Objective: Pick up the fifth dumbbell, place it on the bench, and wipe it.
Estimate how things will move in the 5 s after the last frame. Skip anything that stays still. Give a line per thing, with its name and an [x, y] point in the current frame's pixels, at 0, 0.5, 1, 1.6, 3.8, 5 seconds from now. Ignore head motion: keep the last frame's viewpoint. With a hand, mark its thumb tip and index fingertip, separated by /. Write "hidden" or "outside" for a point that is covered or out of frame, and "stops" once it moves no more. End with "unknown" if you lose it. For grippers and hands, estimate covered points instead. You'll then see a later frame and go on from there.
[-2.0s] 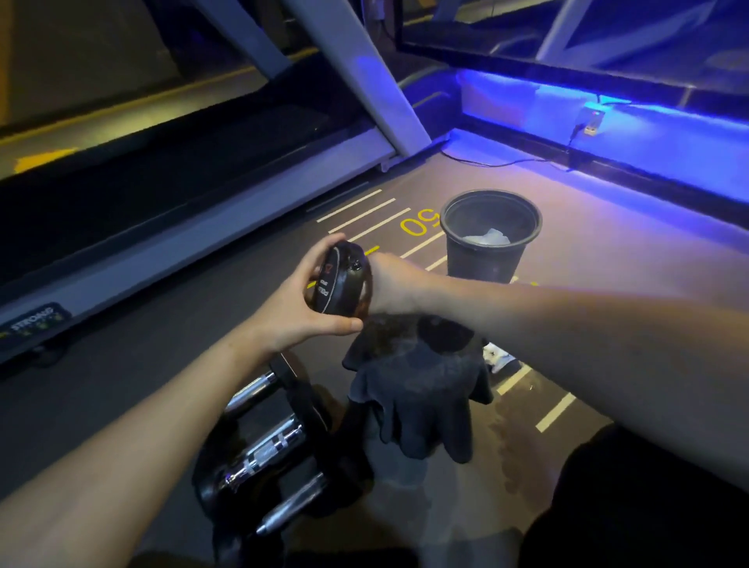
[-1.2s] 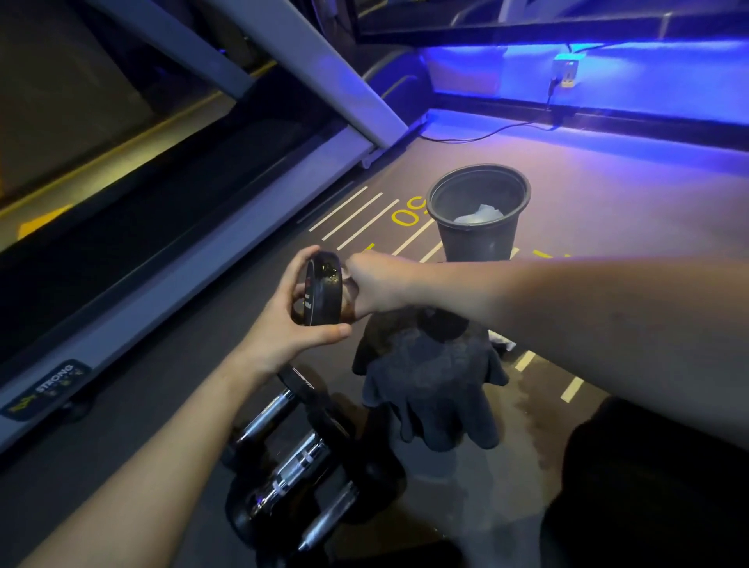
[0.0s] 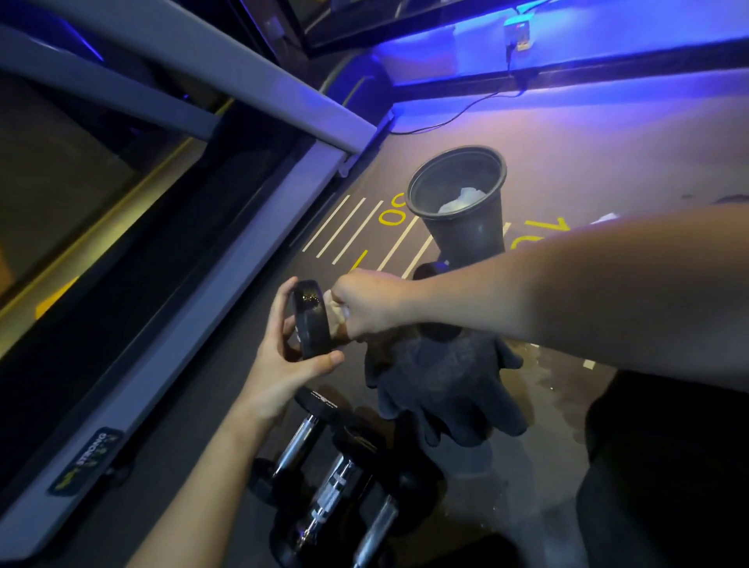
white wet wipe: [334, 312] [333, 316] [337, 318] [341, 316] [360, 317] [401, 306]
right hand: [338, 335]/[347, 326] [350, 336]/[357, 334] [344, 337]/[345, 325] [345, 341]/[347, 313] [378, 335]/[375, 330] [406, 335]/[406, 300]

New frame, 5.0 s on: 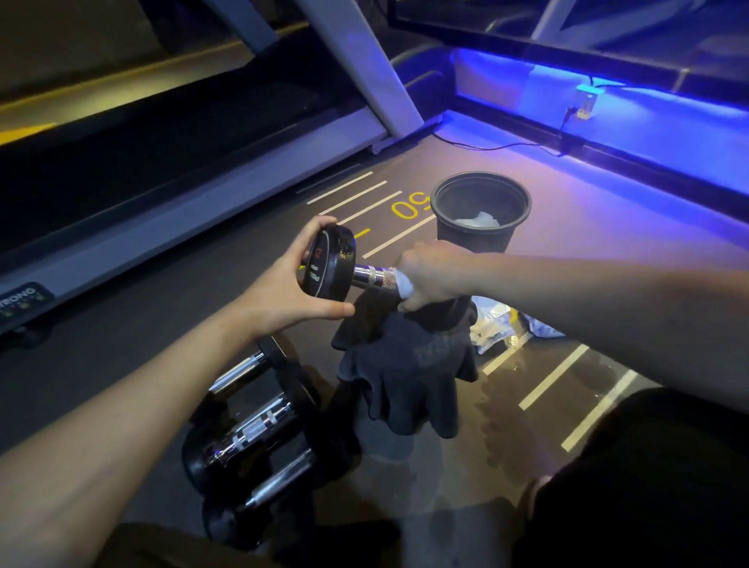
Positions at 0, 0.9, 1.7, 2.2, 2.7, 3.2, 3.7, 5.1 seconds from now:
black dumbbell with chrome handle: [384, 280] [377, 283] [382, 280] [381, 280] [387, 278] [392, 282] [396, 281] [410, 290]
white wet wipe: [403, 283] [376, 279] [417, 289] [424, 295] [427, 298] [429, 297] [432, 287] [440, 300]
left hand: [350, 311]/[339, 222] [347, 313]/[338, 224] [351, 310]/[342, 224] [354, 309]/[342, 221] [371, 309]/[358, 214] [387, 307]/[364, 208] [390, 301]/[368, 206] [389, 320]/[382, 212]
right hand: [396, 310]/[407, 280] [376, 302]/[395, 282] [414, 304]/[410, 257] [431, 307]/[418, 281] [427, 313]/[433, 298] [430, 313]/[427, 301] [415, 305]/[423, 284] [429, 313]/[437, 286]

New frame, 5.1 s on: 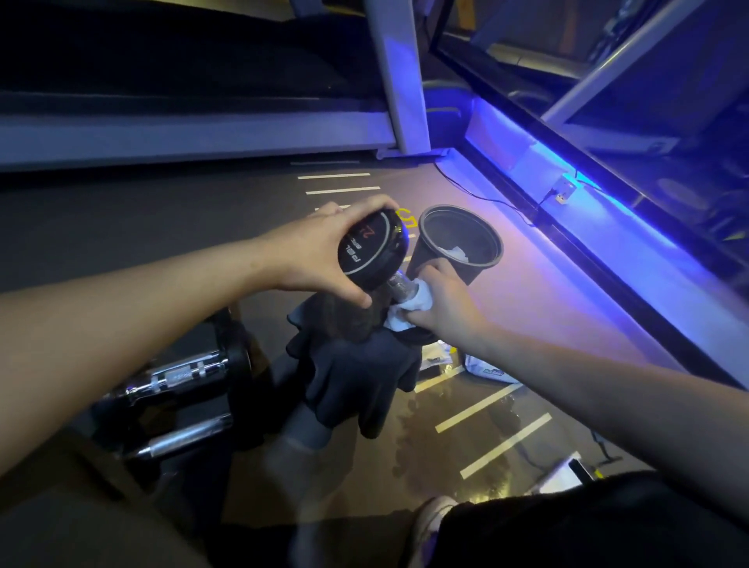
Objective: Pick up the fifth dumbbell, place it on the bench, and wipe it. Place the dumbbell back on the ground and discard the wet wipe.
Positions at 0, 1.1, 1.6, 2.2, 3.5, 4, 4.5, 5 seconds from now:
black dumbbell with chrome handle: [398, 285] [386, 277] [373, 279] [341, 287] [180, 274] [163, 312] [159, 314] [173, 313]
white wet wipe: [410, 307] [393, 295] [417, 298] [401, 283] [226, 256] [202, 293] [203, 296] [281, 250]
left hand: [370, 305]/[397, 206] [365, 300]/[389, 200] [335, 296]/[354, 208] [292, 305]/[315, 242] [122, 291]/[127, 252] [117, 327]/[121, 296] [113, 321]/[111, 284] [205, 265]/[210, 210]
right hand: [397, 314]/[411, 293] [388, 302]/[404, 293] [416, 297]/[409, 277] [396, 290]/[394, 252] [234, 268]/[210, 233] [207, 304]/[189, 273] [209, 301]/[195, 286] [291, 262]/[274, 249]

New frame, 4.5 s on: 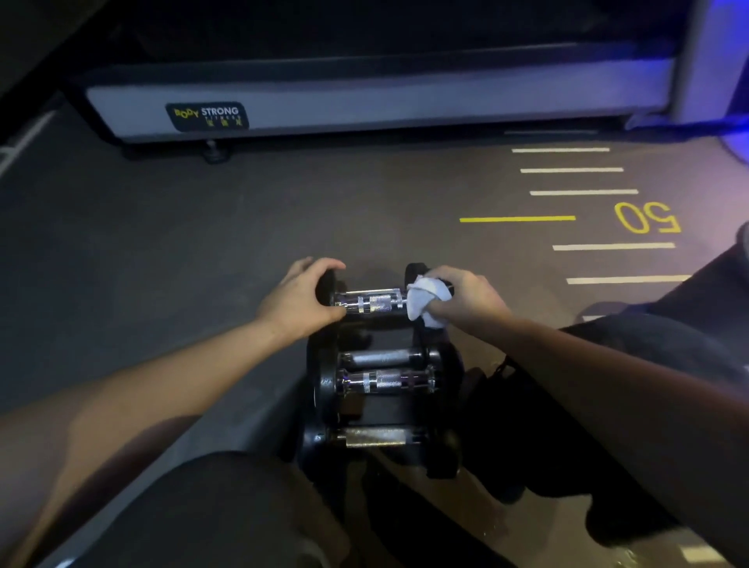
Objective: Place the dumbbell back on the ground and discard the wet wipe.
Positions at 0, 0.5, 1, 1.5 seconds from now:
white wet wipe: [427, 299] [609, 292] outside outside
left hand: [346, 312]/[347, 268] [486, 290]/[511, 215] [702, 254]/[741, 186] outside
right hand: [433, 307]/[420, 285] [616, 313]/[601, 291] outside outside

